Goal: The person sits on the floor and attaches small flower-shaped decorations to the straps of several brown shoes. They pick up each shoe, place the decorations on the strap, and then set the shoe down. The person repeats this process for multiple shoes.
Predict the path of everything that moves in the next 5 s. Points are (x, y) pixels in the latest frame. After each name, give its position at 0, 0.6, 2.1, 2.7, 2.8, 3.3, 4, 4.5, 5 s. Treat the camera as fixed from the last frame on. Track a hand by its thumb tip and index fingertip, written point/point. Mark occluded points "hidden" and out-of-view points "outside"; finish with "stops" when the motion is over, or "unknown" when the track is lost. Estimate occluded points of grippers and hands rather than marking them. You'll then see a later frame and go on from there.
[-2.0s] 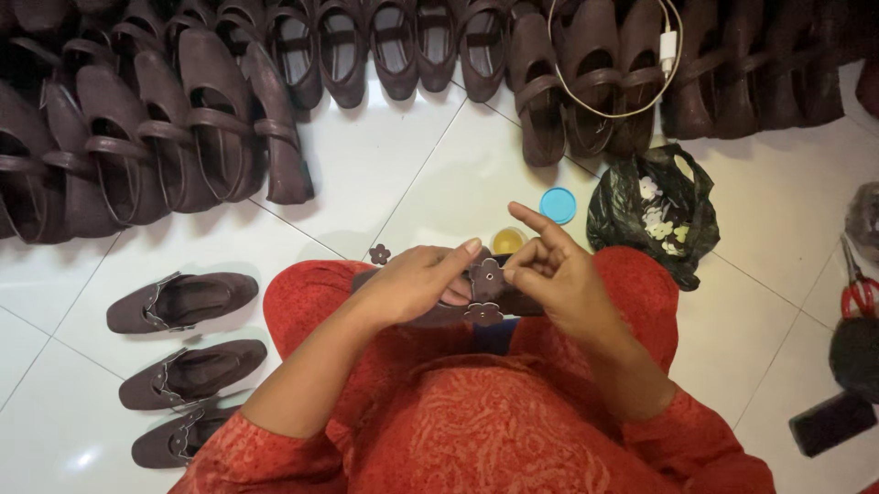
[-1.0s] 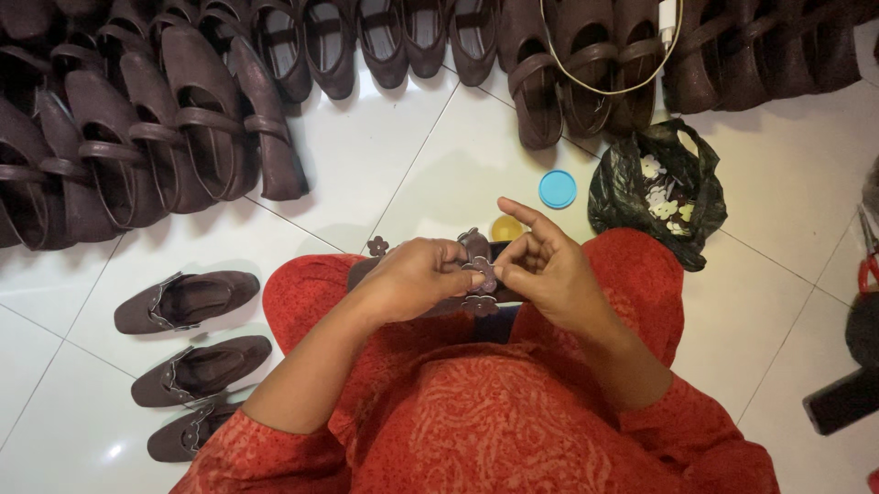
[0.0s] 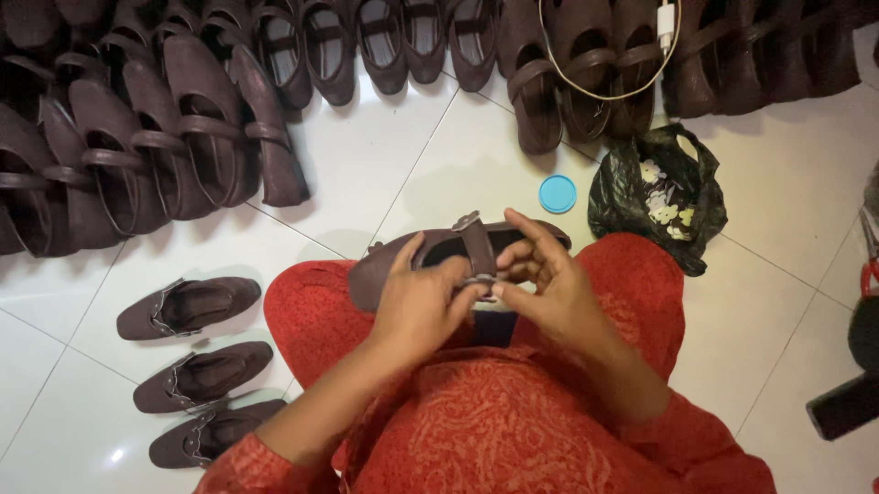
brown strap shoe: (453, 261) (458, 265) (464, 284) (462, 286) (463, 288) (460, 290) (465, 286) (460, 284) (457, 285)
brown flower decoration with white back: (481, 281) (481, 300) (474, 276) (474, 278) (475, 279) (473, 281) (474, 283) (471, 277) (469, 278)
left hand: (481, 288)/(464, 287) (480, 306)/(467, 302) (473, 275)/(461, 290) (474, 277)/(467, 292) (476, 278)/(465, 294) (476, 279)/(467, 296) (474, 285)/(465, 296) (471, 273)/(463, 293) (473, 276)/(457, 296)
right hand: (494, 290)/(507, 214) (493, 308)/(508, 226) (475, 315)/(481, 229) (474, 317)/(472, 231) (475, 318)/(471, 232) (474, 319)/(468, 233) (475, 322)/(478, 229) (472, 316)/(470, 226) (469, 317)/(458, 228)

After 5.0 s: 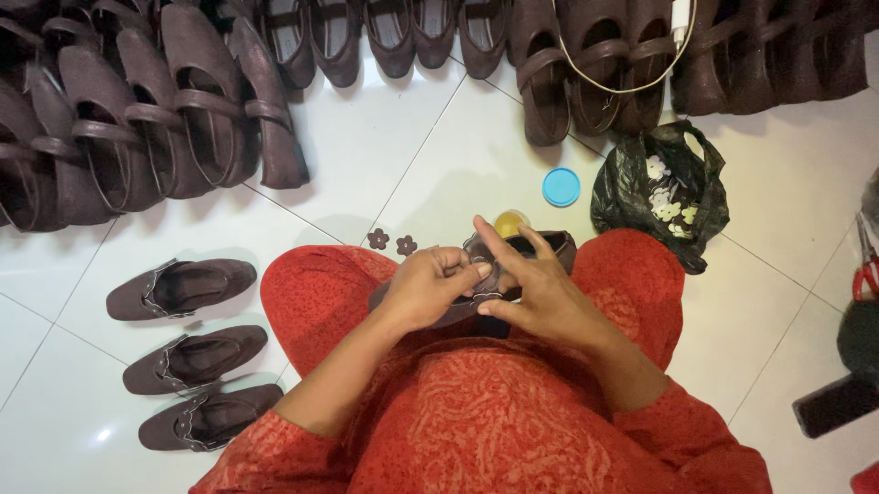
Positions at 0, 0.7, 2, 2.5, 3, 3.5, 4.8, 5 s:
brown strap shoe: (471, 279) (473, 266) (498, 167) (476, 235) (499, 207) (494, 206) (449, 170) (449, 170)
brown flower decoration with white back: (483, 272) (490, 291) (444, 185) (452, 202) (458, 194) (452, 199) (459, 151) (459, 151)
left hand: (487, 269)/(469, 289) (491, 306)/(474, 307) (517, 234)/(513, 224) (468, 229)/(465, 259) (484, 239)/(470, 264) (498, 269)/(483, 255) (439, 233)/(437, 224) (445, 234)/(441, 226)
right hand: (482, 311)/(476, 220) (554, 283)/(547, 188) (467, 280)/(591, 235) (519, 269)/(570, 185) (514, 265)/(565, 192) (505, 266)/(558, 199) (501, 236)/(515, 202) (502, 232)/(517, 210)

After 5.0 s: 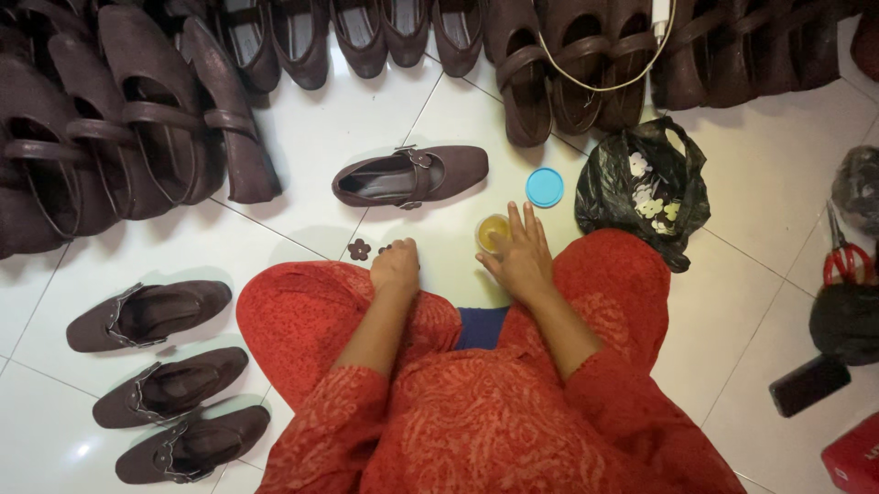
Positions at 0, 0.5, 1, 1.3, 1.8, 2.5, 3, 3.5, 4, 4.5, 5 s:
brown strap shoe: (411, 177) (411, 177) (411, 177) (411, 177) (411, 177) (411, 177) (411, 177) (411, 177) (411, 177) (425, 200) (463, 222)
brown flower decoration with white back: hidden hidden (458, 259) (497, 283) (498, 286) (490, 282) (490, 285) (501, 298) (502, 260) (483, 263) (476, 311)
brown flower decoration with white back: (419, 161) (419, 161) (419, 161) (419, 161) (419, 161) (419, 161) (419, 161) (419, 161) (419, 161) (419, 177) (439, 226)
left hand: (413, 255)/(409, 246) (429, 260)/(432, 255) (458, 265)/(436, 224) (486, 296)/(476, 251) (479, 294)/(461, 240) (473, 287)/(454, 235) (469, 286)/(455, 237) (472, 293)/(477, 254) (425, 214)/(407, 177) (438, 206)/(437, 205) (438, 290)/(462, 260)
right hand: (470, 254)/(485, 230) (481, 259)/(504, 252) (524, 278)/(506, 268) (537, 301)/(516, 287) (529, 309)/(510, 292) (534, 299)/(512, 286) (555, 295)/(562, 266) (523, 302)/(563, 260) (523, 265)/(555, 203) (511, 267)/(522, 203) (502, 302)/(514, 227)

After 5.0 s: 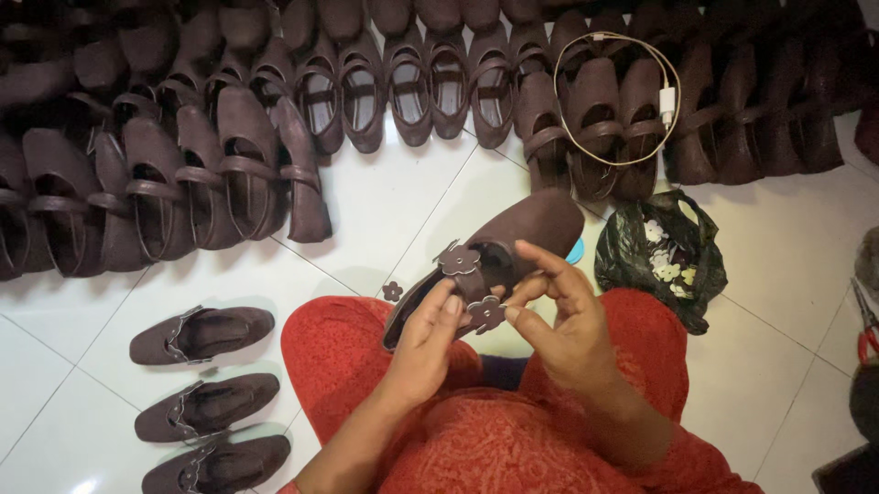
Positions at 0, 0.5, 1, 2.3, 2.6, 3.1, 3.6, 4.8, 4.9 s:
brown strap shoe: (483, 261) (501, 281) (510, 284) (504, 303) (505, 301) (504, 301) (501, 299) stops
brown flower decoration with white back: (485, 314) (501, 343) (510, 345) (513, 340) (508, 339) (507, 344) (502, 342) (494, 338) (493, 337)
brown flower decoration with white back: (446, 252) (452, 269) (459, 273) (472, 286) (469, 288) (466, 288) (463, 289) stops
brown flower decoration with white back: (460, 261) (473, 290) (482, 295) (493, 292) (488, 290) (486, 294) (482, 296) stops
left hand: (453, 298)/(477, 277) (459, 324)/(491, 299) (468, 327)/(498, 297) (480, 319)/(503, 326) (471, 315)/(503, 310) (467, 322)/(496, 315) (470, 327)/(494, 322) (494, 334)/(495, 321) (494, 335)/(494, 321)
right hand: (509, 313)/(522, 246) (526, 340)/(538, 270) (531, 344)/(541, 282) (529, 327)/(522, 250) (528, 328)/(539, 254) (527, 330)/(539, 258) (521, 328)/(531, 257) (513, 331)/(524, 261) (510, 332)/(521, 262)

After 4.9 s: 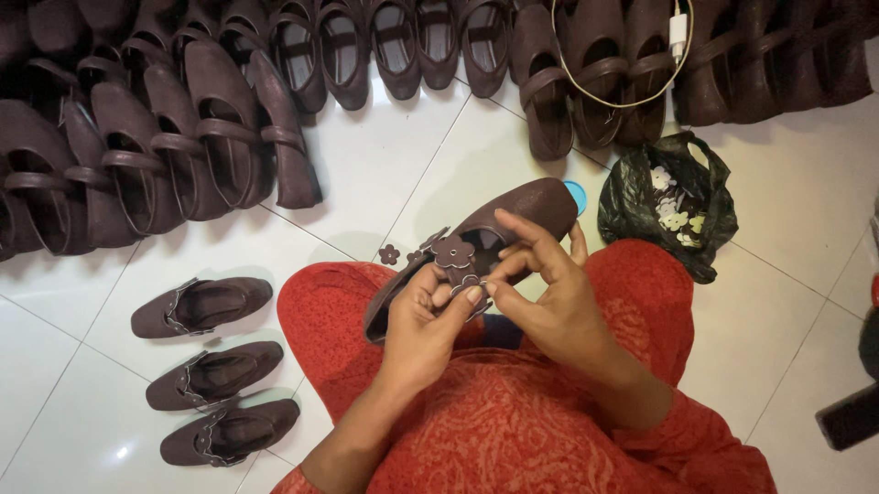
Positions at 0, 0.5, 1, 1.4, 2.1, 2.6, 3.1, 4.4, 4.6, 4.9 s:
brown strap shoe: (474, 251) (476, 215) (481, 210) (473, 215) (531, 258) (510, 252) (504, 232) (453, 245) (458, 246) (465, 254)
brown flower decoration with white back: (471, 292) (441, 261) (454, 254) (444, 257) hidden hidden (511, 287) (470, 271) (466, 269) (471, 286)
brown flower decoration with white back: (435, 243) hidden hidden hidden (482, 267) (465, 251) (450, 242) hidden hidden hidden
brown flower decoration with white back: (455, 252) (414, 229) (423, 224) (416, 231) (510, 313) (493, 295) (478, 272) (432, 286) (442, 283) (449, 292)
left hand: (473, 291)/(474, 276) (438, 259)/(436, 234) (444, 255)/(446, 225) (452, 261)/(440, 228) (514, 345)/(490, 304) (479, 282)/(494, 275) (448, 262)/(482, 280) (404, 258)/(478, 262) (410, 260)/(468, 260) (419, 271)/(472, 266)
right hand: (487, 286)/(496, 215) (519, 282)/(593, 220) (504, 286)/(542, 223) (501, 286)/(529, 228) (612, 269)/(744, 201) (583, 250)/(698, 197) (538, 201)/(651, 114) (481, 292)/(541, 237) (460, 297)/(472, 300) (475, 287)/(469, 284)

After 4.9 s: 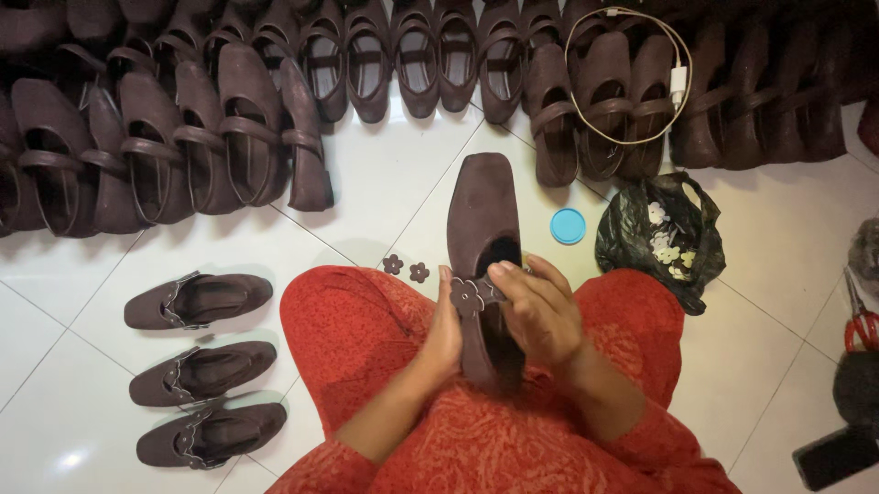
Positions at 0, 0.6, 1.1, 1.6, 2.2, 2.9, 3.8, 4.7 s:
brown strap shoe: (485, 261) (474, 264) (472, 273) (449, 276) (453, 243) (485, 251) stops
brown flower decoration with white back: (494, 288) (476, 273) (476, 291) (449, 285) (503, 243) hidden hidden hidden
brown flower decoration with white back: hidden hidden hidden hidden (456, 288) (494, 290) (503, 328) (504, 340)
brown flower decoration with white back: (467, 296) (443, 289) (444, 309) (404, 280) (491, 263) (522, 254) (531, 280) (527, 280)
left hand: (440, 273)/(490, 274) (432, 274)/(497, 265) (444, 288)/(483, 273) (443, 277)/(503, 277) (417, 263)/(435, 293) (450, 272)/(458, 242) (459, 274)/(469, 248) (455, 276)/(462, 241)
right hand: (505, 287)/(506, 279) (512, 291)/(642, 274) (521, 280)/(575, 292) (495, 338)/(652, 291) (520, 305)/(617, 271) (514, 300)/(575, 255) (510, 334)/(585, 345) (522, 399)/(534, 411)

